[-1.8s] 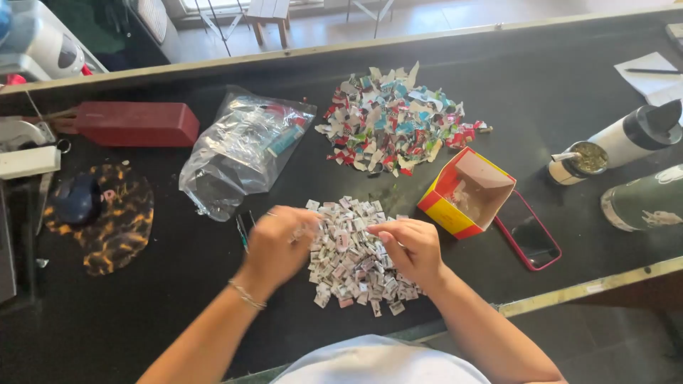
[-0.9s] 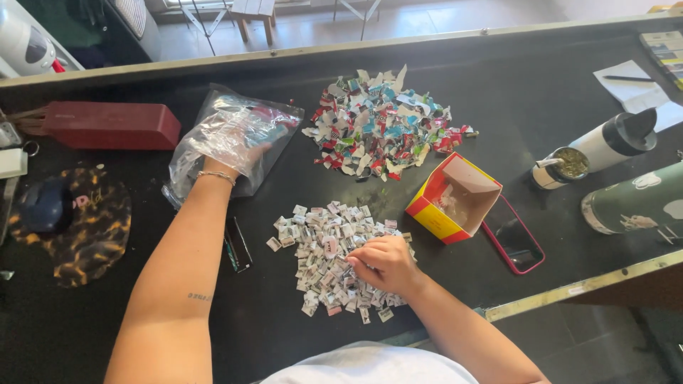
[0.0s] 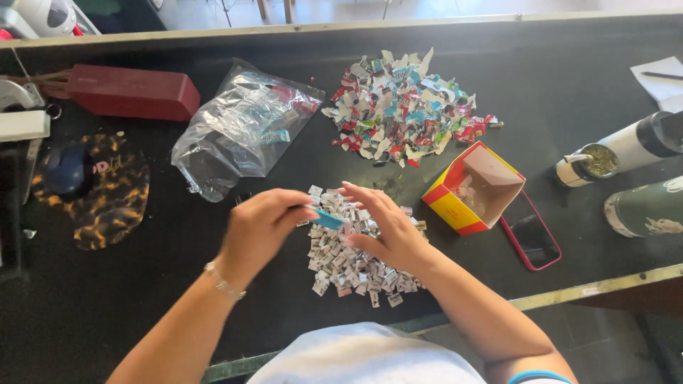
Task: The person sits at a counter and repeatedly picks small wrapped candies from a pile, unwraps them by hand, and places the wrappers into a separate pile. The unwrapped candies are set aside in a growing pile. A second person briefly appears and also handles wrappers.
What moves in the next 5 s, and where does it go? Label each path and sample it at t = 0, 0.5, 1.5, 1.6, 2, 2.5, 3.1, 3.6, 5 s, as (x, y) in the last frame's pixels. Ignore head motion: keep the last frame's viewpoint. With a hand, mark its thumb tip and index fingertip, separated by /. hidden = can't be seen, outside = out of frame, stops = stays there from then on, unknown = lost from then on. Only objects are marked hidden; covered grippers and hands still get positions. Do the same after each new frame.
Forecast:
blue candy pack: (327, 219) (362, 199) (367, 214) (366, 217) (363, 217) (367, 219) (365, 237) (357, 243) (337, 236)
left hand: (313, 212)/(312, 201) (352, 193)/(354, 188) (350, 205)/(358, 214) (350, 207)/(356, 214) (351, 208)/(361, 214) (355, 210)/(357, 218) (358, 226)/(361, 233) (353, 223)/(354, 233) (341, 213)/(336, 225)
right hand: (344, 240)/(345, 187) (370, 197)/(350, 199) (360, 201)/(357, 223) (361, 201)/(356, 227) (353, 204)/(348, 224) (363, 201)/(362, 183) (357, 225)/(353, 216) (352, 227)/(357, 218) (364, 224)/(367, 214)

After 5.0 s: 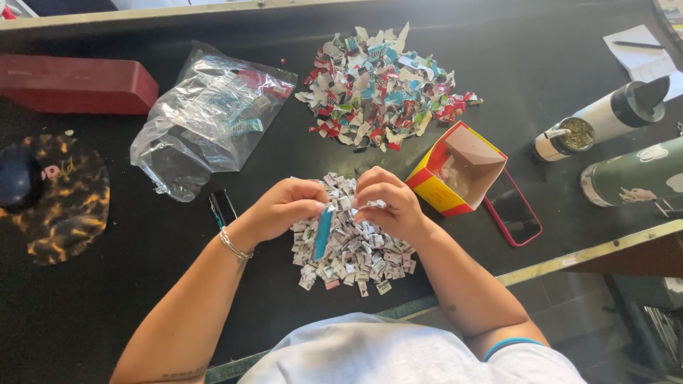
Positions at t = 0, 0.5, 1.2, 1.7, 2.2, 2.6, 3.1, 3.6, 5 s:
blue candy pack: (322, 231) (333, 238) (333, 208) (330, 191) (335, 197) (333, 202) (338, 201) (328, 204) (339, 201)
left hand: (324, 207)/(321, 220) (332, 212)/(326, 225) (349, 195)/(349, 207) (333, 183)/(334, 189) (334, 182)/(344, 195) (340, 184)/(353, 198) (336, 184)/(347, 210) (326, 179)/(340, 211) (340, 193)/(342, 217)
right hand: (350, 217)/(353, 206) (342, 215)/(340, 215) (358, 195)/(355, 198) (358, 192)/(353, 177) (350, 193)/(344, 203) (349, 201)/(350, 212) (349, 198)/(343, 206) (360, 194)/(358, 205) (376, 154)/(369, 159)

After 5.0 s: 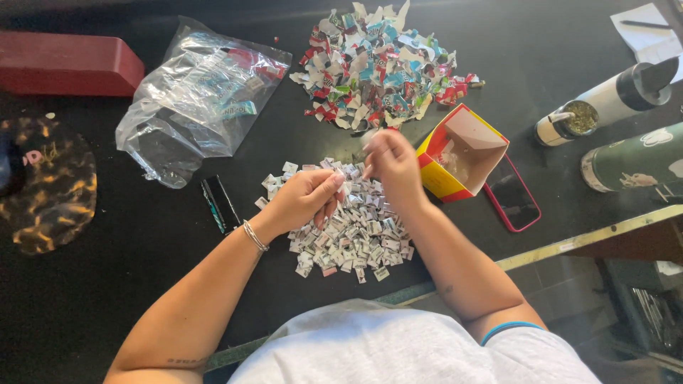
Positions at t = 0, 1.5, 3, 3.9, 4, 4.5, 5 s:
blue candy pack: (337, 187) hidden (344, 186) (344, 178) stops
left hand: (339, 178)/(340, 203) (326, 184)/(332, 197) (339, 174)/(351, 178) (354, 191)/(352, 163) (351, 183)/(350, 162) (332, 166)/(335, 162) (338, 174)/(343, 170)
right hand: (375, 137)/(368, 143) (333, 192)/(328, 195) (362, 175)/(362, 193) (348, 179)/(343, 185) (347, 176)/(347, 190) (357, 171)/(359, 187) (345, 170)/(344, 167)

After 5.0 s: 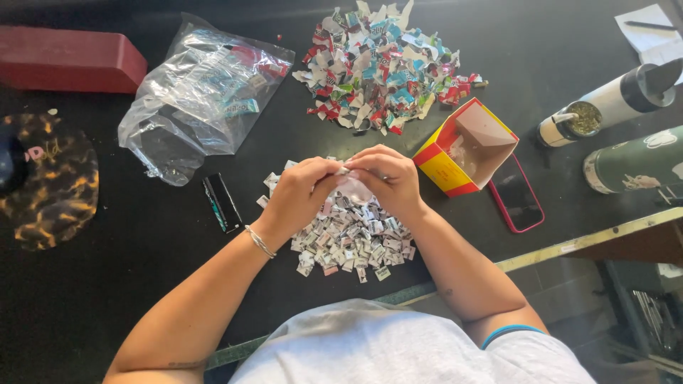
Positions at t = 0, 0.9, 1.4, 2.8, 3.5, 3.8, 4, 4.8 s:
blue candy pack: (347, 177) (343, 177) (347, 179) (332, 157) (344, 169) (330, 161) (336, 170) (347, 168)
left hand: (340, 173)/(345, 169) (350, 189)/(346, 152) (352, 187)/(355, 163) (331, 165)/(326, 144) (341, 176)/(341, 163) (323, 158)/(321, 147) (332, 167)/(332, 156) (336, 169)/(345, 169)
right hand: (347, 170)/(347, 166) (351, 172)/(344, 185) (348, 174)/(347, 184) (388, 129)/(419, 94) (351, 157)/(341, 164) (355, 164)/(351, 168) (341, 188)/(345, 184) (357, 166)/(357, 185)

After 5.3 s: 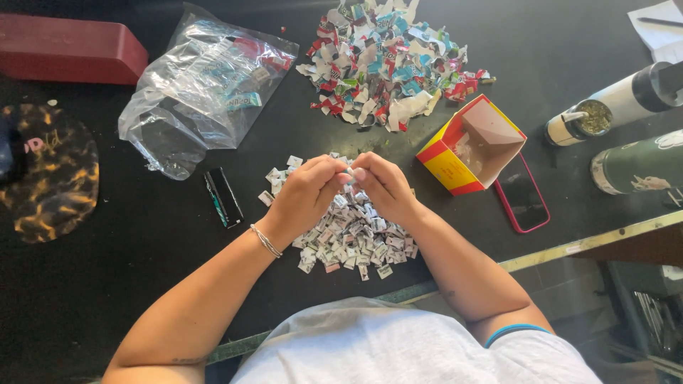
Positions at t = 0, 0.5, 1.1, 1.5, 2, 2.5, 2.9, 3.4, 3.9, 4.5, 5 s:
blue candy pack: (348, 173) (357, 191) (353, 188) (338, 167) (340, 162) (339, 157) (343, 162) (338, 167) (345, 169) hidden hidden
left hand: (346, 174)/(350, 175) (349, 191)/(359, 189) (344, 191)/(347, 192) (335, 171)/(327, 171) (338, 168)/(331, 164) (335, 163)/(341, 149) (344, 166)/(346, 149) (335, 173)/(336, 156) (333, 183)/(328, 187) (322, 191)/(325, 181) (220, 119)/(210, 120)
right hand: (358, 169)/(347, 175) (355, 178)/(344, 191) (356, 173)/(355, 187) (362, 164)/(358, 179) (402, 120)/(399, 123) (369, 139)/(371, 115) (344, 170)/(345, 164) (347, 173)/(345, 173) (359, 162)/(354, 160) (401, 117)/(407, 93) (373, 141)/(365, 135)

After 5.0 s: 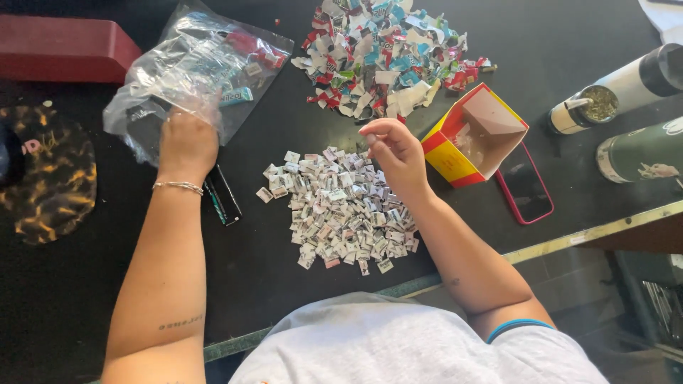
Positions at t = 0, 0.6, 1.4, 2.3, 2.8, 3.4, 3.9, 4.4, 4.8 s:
clear plastic bag: (196, 81) (198, 76) (228, 92) (229, 108) stops
blue candy pack: (235, 96) hidden hidden (348, 190) (347, 188) (356, 190) (388, 153) (380, 125) (362, 148)
left hand: (217, 118)/(206, 119) (192, 110)/(185, 109) (238, 125)/(234, 123) (333, 167)/(337, 165) (339, 176)/(328, 188) (325, 154)/(314, 173) (334, 165)/(332, 167) (373, 102)/(374, 97) (356, 141)/(352, 142)
right hand: (371, 137)/(362, 130) (365, 141)/(357, 135) (341, 174)/(337, 158) (355, 174)/(331, 185) (337, 195)/(335, 203) (353, 193)/(342, 181) (399, 158)/(367, 149) (393, 137)/(372, 124) (350, 157)/(353, 134)

